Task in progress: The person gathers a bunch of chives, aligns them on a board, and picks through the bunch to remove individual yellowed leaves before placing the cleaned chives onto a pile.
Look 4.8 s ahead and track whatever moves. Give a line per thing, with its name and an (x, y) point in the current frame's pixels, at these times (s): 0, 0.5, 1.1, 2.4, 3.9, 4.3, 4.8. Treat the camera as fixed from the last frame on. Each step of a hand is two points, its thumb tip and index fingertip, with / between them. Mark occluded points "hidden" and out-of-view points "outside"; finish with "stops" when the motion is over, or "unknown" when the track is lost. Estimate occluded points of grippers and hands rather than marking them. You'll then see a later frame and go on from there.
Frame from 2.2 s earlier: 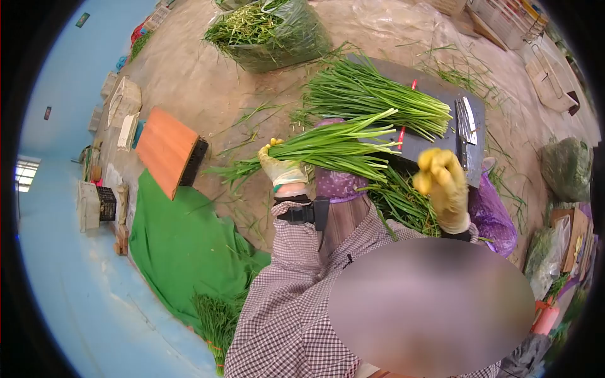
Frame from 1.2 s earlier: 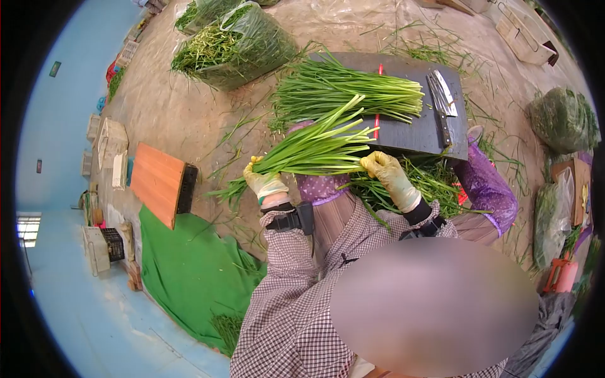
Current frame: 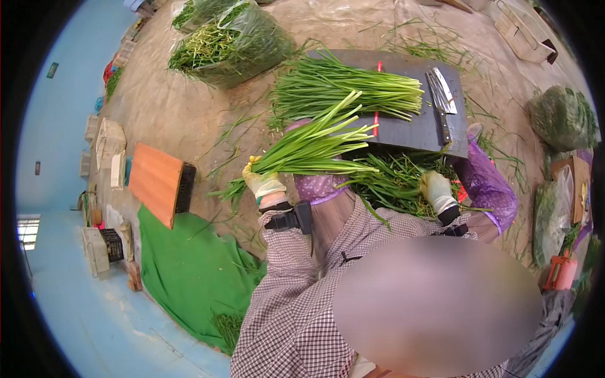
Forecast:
bunch of green chives: (301, 153) (299, 152) (300, 153) (296, 157) (283, 172) (287, 166) (287, 162)
left hand: (246, 165)/(249, 158) (245, 163)/(249, 158) (245, 165)/(249, 158) (239, 150)/(243, 152) (223, 151)/(227, 160) (226, 143)/(230, 154) (228, 136)/(232, 147)
right hand: (415, 178)/(418, 175) (362, 163)/(364, 163) (417, 180)/(423, 175) (427, 164)/(437, 158) (418, 176)/(421, 169) (352, 174)/(352, 164) (363, 176)/(361, 143)

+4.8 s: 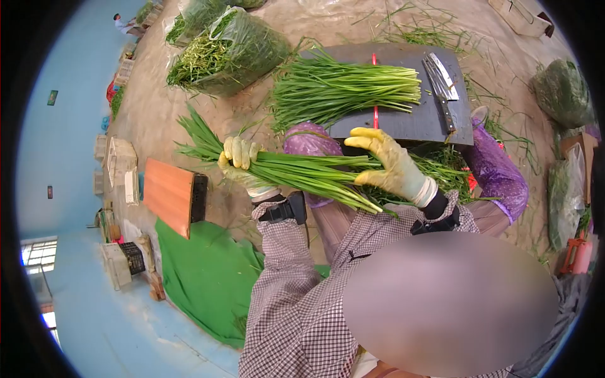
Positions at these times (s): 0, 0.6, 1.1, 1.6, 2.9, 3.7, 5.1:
bunch of green chives: (284, 170) (296, 155) (342, 121) (494, 139) (411, 114) (414, 115) (422, 118)
left hand: (224, 152)/(229, 161) (236, 125)/(243, 134) (308, 85)/(313, 86) (288, 98)/(295, 93) (417, 153)/(421, 156) (422, 160)/(420, 157) (419, 161)/(419, 153)
right hand: (358, 178)/(353, 145) (397, 141)/(395, 123) (396, 187)/(373, 172) (525, 184)/(523, 160) (447, 86)/(450, 87) (478, 103)/(477, 106) (460, 81)/(460, 78)

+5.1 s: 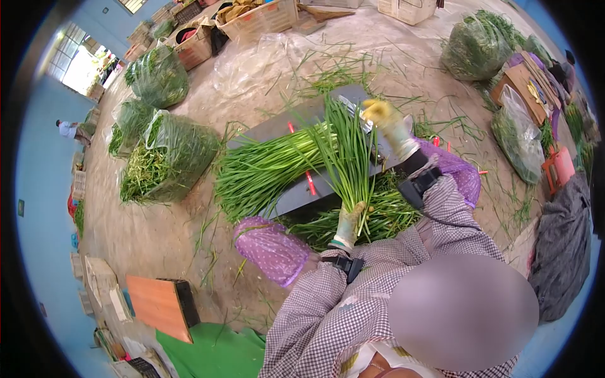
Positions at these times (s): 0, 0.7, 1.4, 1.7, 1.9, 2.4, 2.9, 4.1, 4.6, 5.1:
bunch of green chives: (349, 163) (352, 171) (347, 166) (348, 167) (346, 164) (349, 166) (361, 167) (363, 149) (359, 149) (363, 151)
left hand: (361, 202)/(359, 194) (346, 199)/(361, 193) (362, 202)/(362, 198) (360, 203)/(362, 200) (361, 203)/(362, 200) (358, 203)/(362, 200) (368, 209)/(371, 207) (367, 194)/(362, 179) (363, 192)/(359, 186) (372, 189)/(372, 182)
right hand: (366, 116)/(366, 112) (362, 184)/(372, 160) (361, 164)/(365, 150) (346, 167)/(352, 167) (352, 151)/(355, 152) (396, 111)/(399, 111) (357, 171)/(343, 168) (359, 152)/(365, 149) (470, 67)/(459, 68) (363, 154)/(350, 151)

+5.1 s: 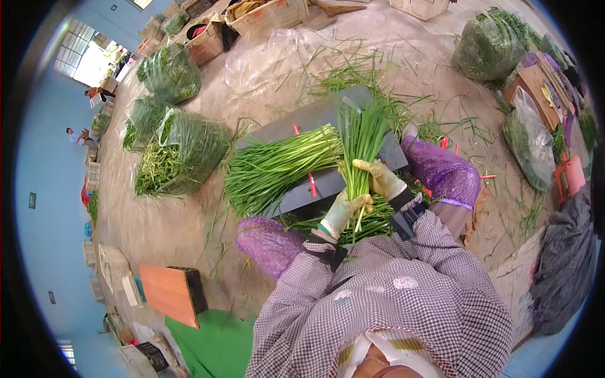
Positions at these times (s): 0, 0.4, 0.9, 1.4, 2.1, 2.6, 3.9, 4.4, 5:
bunch of green chives: (358, 159) (346, 160) (348, 158) (349, 158) (350, 158) (350, 157) (352, 159) (347, 153) (350, 159)
left hand: (365, 196)/(367, 188) (348, 197)/(359, 184) (352, 198)/(359, 189) (352, 201)/(358, 189) (355, 202)/(357, 191) (360, 199)/(364, 196) (360, 197)/(365, 194) (358, 197)/(363, 193) (365, 193)/(370, 192)
right hand: (357, 162)/(346, 158) (357, 157)/(352, 161) (363, 184)/(365, 185) (361, 185)/(362, 187) (349, 196)/(351, 191) (367, 196)/(373, 194) (369, 195)/(373, 193) (365, 200)/(368, 199) (371, 190)/(369, 197)

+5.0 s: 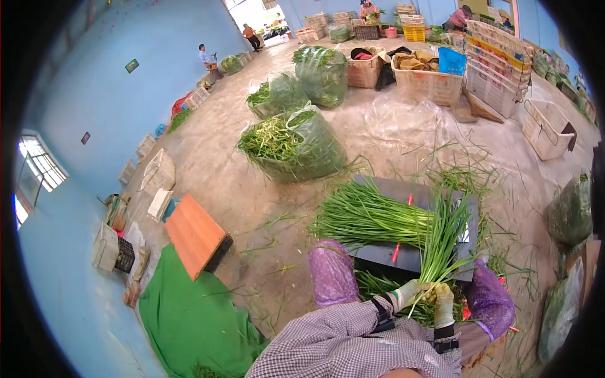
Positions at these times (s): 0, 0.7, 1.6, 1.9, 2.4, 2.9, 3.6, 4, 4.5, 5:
bunch of green chives: (440, 250) (437, 253) (439, 252) (443, 256) (442, 259) (444, 256) (499, 222) (475, 241) (381, 219) (369, 228)
left hand: (432, 283)/(435, 285) (425, 286)/(427, 287) (426, 283)/(429, 282) (429, 287)/(431, 280) (420, 287)/(423, 287) (424, 284)/(428, 284) (446, 278)/(450, 242) (447, 266)/(447, 226) (409, 231)/(410, 222) (388, 230)/(391, 223)
right hand: (439, 283)/(433, 288) (440, 287)/(441, 291) (488, 286)/(486, 287) (463, 267)/(467, 271) (494, 229)/(494, 232) (474, 284)/(481, 280) (481, 231)/(479, 214) (441, 249)/(457, 227) (464, 229)/(460, 220) (433, 260)/(433, 258)

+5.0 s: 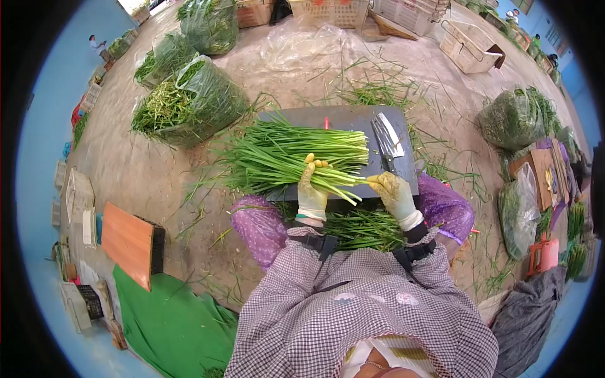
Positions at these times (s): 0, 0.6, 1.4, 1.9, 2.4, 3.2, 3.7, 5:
bunch of green chives: (288, 168) (301, 169) (265, 177) (191, 210) (185, 212) (314, 105) (404, 158) (273, 151)
left hand: (311, 165)/(312, 155) (328, 177)/(330, 163) (281, 174)/(281, 155) (201, 202)/(200, 195) (198, 203)/(197, 195) (341, 165)/(337, 151) (381, 167)/(380, 146) (286, 149)/(291, 134)
right hand: (374, 185)/(373, 183) (384, 170)/(380, 168) (352, 180)/(351, 176) (267, 158)/(261, 156) (261, 139)/(259, 140) (319, 194)/(341, 116) (371, 187)/(372, 166) (329, 192)/(327, 178)

